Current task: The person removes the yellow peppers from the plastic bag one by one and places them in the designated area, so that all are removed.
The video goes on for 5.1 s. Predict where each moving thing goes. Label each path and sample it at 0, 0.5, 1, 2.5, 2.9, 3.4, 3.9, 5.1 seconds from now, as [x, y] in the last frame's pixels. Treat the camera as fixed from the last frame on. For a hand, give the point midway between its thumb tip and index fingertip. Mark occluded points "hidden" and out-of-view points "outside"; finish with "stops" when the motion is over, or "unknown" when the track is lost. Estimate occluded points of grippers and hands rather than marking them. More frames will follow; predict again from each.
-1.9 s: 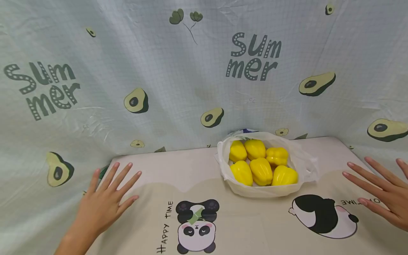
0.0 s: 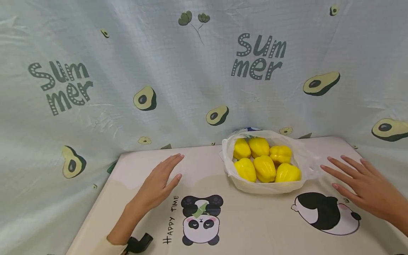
left hand: [180, 166] [196, 163] [213, 162] [243, 153] [254, 150] [267, 149] [273, 149] [283, 147]
right hand: [322, 177] [321, 175] [316, 163] [298, 163] [297, 163] [296, 162] [298, 162] [300, 161]

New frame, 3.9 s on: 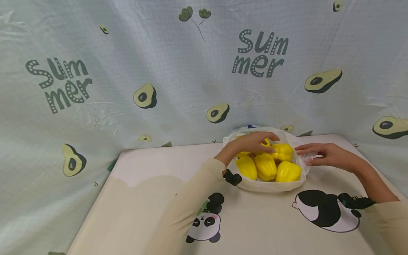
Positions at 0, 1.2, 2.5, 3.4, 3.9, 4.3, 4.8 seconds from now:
yellow bell pepper: [282, 152] [282, 152] [282, 154] [279, 144] [272, 143] [261, 146] [246, 152]
left hand: [274, 147] [283, 145] [284, 150] [279, 143] [270, 142] [258, 147] [243, 153]

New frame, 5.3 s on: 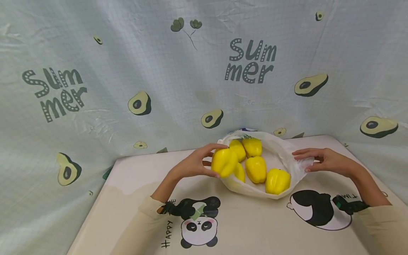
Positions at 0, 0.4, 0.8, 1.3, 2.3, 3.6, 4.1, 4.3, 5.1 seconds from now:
yellow bell pepper: [224, 162] [215, 164] [208, 163] [201, 162] [187, 165] [176, 165] [167, 164] [164, 163] [159, 164]
left hand: [220, 162] [211, 164] [204, 163] [197, 161] [183, 164] [173, 165] [163, 163] [161, 162] [155, 163]

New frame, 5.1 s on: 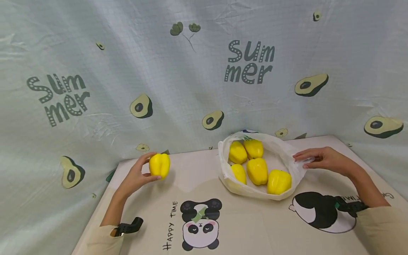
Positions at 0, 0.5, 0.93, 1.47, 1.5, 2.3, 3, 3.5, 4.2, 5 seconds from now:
left hand: [156, 165] [155, 164] [157, 165] [154, 165] [154, 165] [154, 164] [154, 167] [154, 165] [159, 162] [181, 164]

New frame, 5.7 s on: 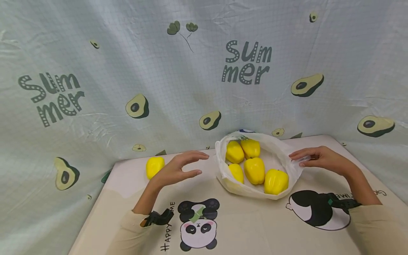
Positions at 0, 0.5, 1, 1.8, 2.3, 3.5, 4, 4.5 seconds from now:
yellow bell pepper: [276, 181] [276, 181] [276, 181] [276, 181] [276, 181] [275, 181] [275, 180] [272, 166]
left hand: [202, 166] [216, 167] [232, 164] [258, 161] [268, 167] [274, 178] [274, 178] [274, 166]

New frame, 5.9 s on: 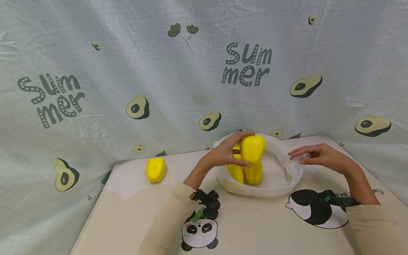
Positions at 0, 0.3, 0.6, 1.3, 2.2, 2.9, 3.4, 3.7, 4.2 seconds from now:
yellow bell pepper: [252, 149] [244, 155] [237, 156] [225, 162] [214, 168] [200, 167] [194, 167] [193, 166] [190, 167]
left hand: [251, 150] [242, 155] [235, 156] [222, 162] [211, 167] [197, 166] [191, 167] [190, 166] [188, 168]

